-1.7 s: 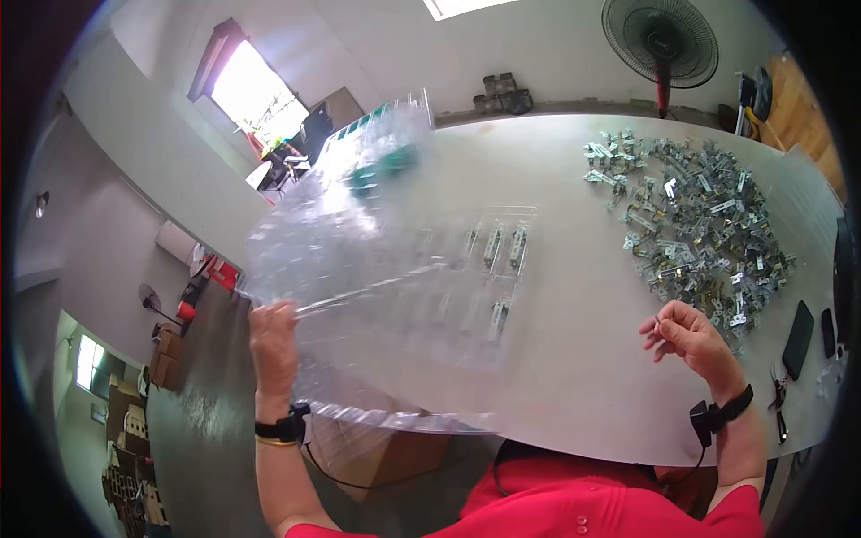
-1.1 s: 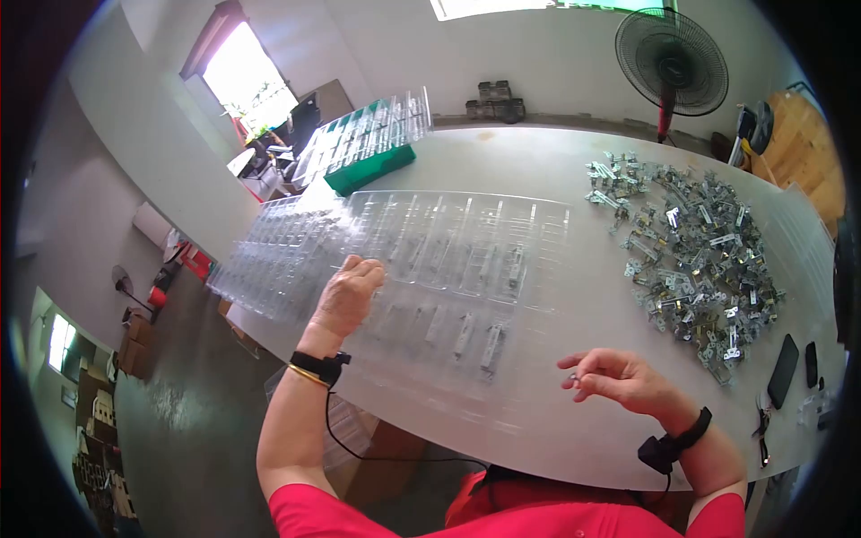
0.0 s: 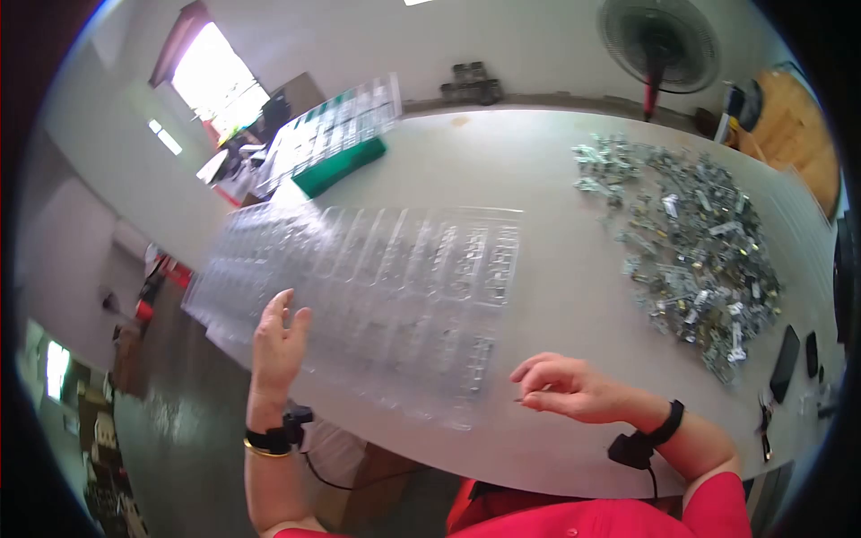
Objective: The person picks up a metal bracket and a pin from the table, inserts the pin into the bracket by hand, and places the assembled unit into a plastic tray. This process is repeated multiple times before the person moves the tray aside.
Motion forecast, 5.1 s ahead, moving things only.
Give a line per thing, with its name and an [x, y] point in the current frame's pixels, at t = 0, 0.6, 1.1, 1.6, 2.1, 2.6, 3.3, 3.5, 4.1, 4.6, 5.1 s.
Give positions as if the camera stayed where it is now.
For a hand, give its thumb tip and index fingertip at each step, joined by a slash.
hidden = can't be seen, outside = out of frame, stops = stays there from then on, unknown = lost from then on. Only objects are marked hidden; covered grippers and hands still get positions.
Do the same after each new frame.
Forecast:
small metal pin: [519, 399] [533, 397] [545, 403] [588, 368] [676, 317] [708, 329] [666, 382] stops
left hand: [306, 310]/[288, 292] [280, 346]/[278, 347] [280, 337]/[287, 341] [286, 323]/[284, 317] [769, 274]/[728, 219] [693, 222]/[690, 216] [620, 231]/[623, 228] stops
right hand: [542, 405]/[539, 403] [541, 398]/[540, 397] [555, 404]/[553, 401] [600, 374]/[595, 377] [684, 317]/[676, 324] [715, 331]/[711, 338] [672, 378]/[672, 382] stops

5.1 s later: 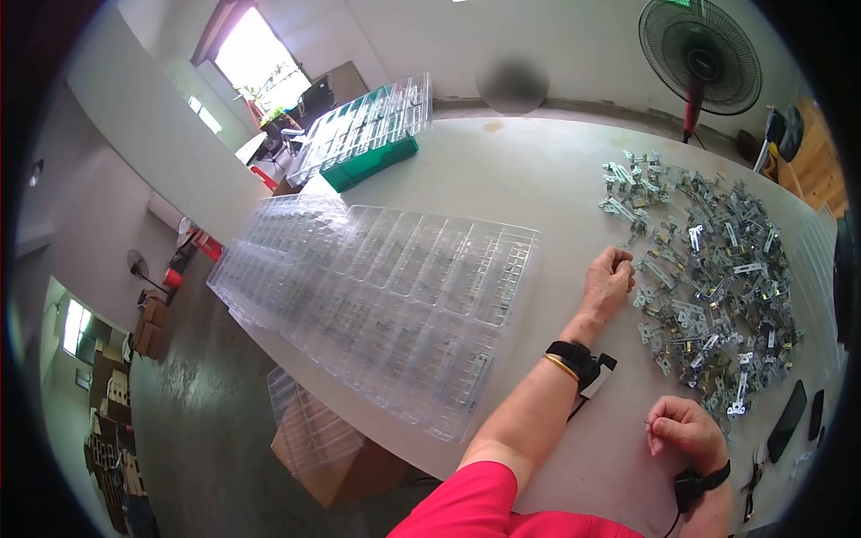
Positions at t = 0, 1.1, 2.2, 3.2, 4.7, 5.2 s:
small metal pin: [648, 425] [646, 422] hidden hidden [563, 465] [577, 470]
metal bracket: hidden [651, 282] [651, 282] [640, 277] [675, 261] [649, 275]
left hand: [628, 262]/[631, 259] [654, 296]/[646, 277] [663, 283]/[660, 260] [624, 278]/[642, 266] [678, 249]/[689, 250] [655, 268]/[666, 265]

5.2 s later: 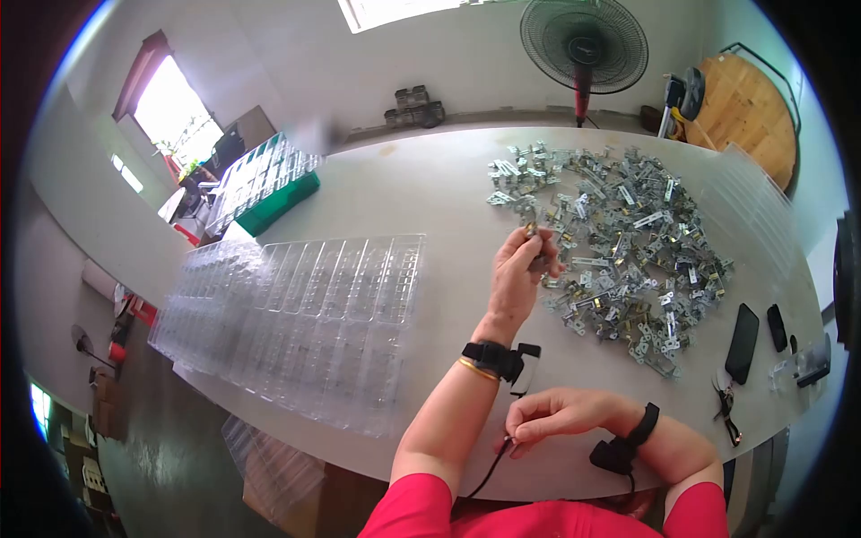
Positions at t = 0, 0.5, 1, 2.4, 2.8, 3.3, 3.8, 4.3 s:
small metal pin: [511, 438] [550, 349] [580, 252] [580, 253] [580, 253] [576, 259] [598, 252] [576, 259]
metal bracket: [535, 247] [533, 268] [564, 283] [552, 255] [553, 258] [556, 266] [552, 261] [547, 255]
left hand: [537, 239]/[548, 233] [532, 256]/[541, 247] [566, 278]/[573, 269] [560, 258]/[558, 246] [563, 263]/[559, 247] [566, 272]/[565, 256] [558, 255]/[561, 256] [544, 248]/[550, 250]
right hand: [518, 431]/[515, 441] [556, 292]/[553, 304] [589, 248]/[593, 243] [591, 250]/[597, 253] [591, 250]/[598, 249] [588, 257]/[589, 263] [604, 235]/[603, 246] [585, 258]/[589, 265]

